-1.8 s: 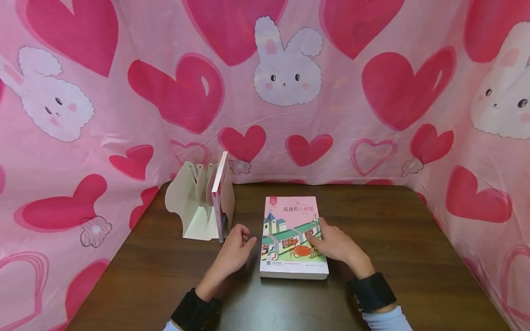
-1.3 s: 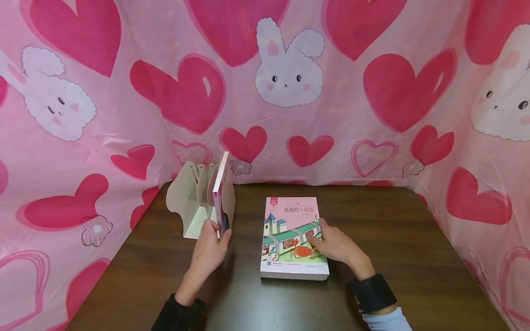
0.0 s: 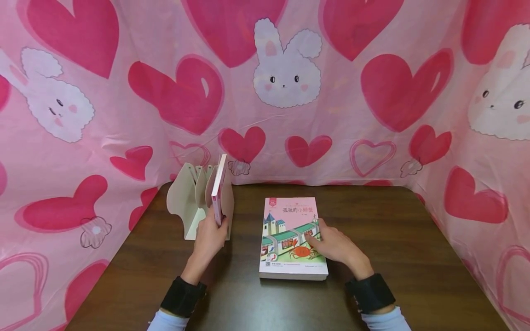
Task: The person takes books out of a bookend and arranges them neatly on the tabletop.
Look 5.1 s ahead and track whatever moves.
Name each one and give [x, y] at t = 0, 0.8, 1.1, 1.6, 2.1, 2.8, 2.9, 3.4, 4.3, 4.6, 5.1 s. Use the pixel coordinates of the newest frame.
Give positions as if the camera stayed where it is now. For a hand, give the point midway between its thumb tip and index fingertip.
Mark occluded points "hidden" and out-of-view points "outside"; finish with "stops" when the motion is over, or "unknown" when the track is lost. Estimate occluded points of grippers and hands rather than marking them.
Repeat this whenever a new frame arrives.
pink storybook with cartoon people on the cover: [221, 196] [221, 197] [219, 197] [218, 198] [216, 198] [214, 200] [214, 201] [212, 202] [209, 209] [208, 210] [208, 216]
left hand: [222, 213] [223, 211] [221, 213] [220, 214] [219, 213] [217, 214] [216, 215] [214, 217] [211, 225] [210, 227] [209, 235]

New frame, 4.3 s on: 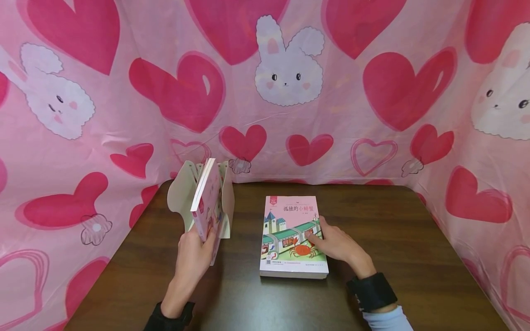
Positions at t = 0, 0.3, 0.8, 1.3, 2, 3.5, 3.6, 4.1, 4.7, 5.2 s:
pink storybook with cartoon people on the cover: [210, 207] [209, 209] [209, 214] [208, 217] [209, 225] [217, 226] [219, 225] [224, 222] [232, 219] [237, 217]
left hand: [211, 223] [211, 226] [210, 234] [209, 237] [208, 246] [212, 245] [213, 244] [219, 239] [225, 237] [227, 233]

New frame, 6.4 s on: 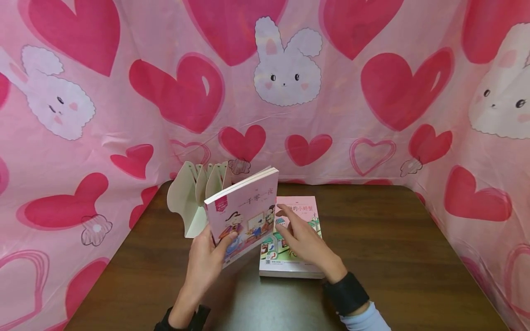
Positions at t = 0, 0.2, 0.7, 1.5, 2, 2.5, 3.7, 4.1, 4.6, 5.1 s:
pink storybook with cartoon people on the cover: [243, 217] [246, 218] [247, 216] [256, 216] [258, 216] [264, 217] [279, 218] [283, 220] [290, 222] [292, 226]
left hand: [232, 227] [234, 227] [235, 223] [228, 222] [231, 217] [237, 215] [251, 214] [257, 214] [264, 217] [266, 220]
right hand: [276, 219] [275, 217] [274, 216] [281, 215] [284, 215] [289, 215] [298, 218] [302, 220] [309, 225] [311, 229]

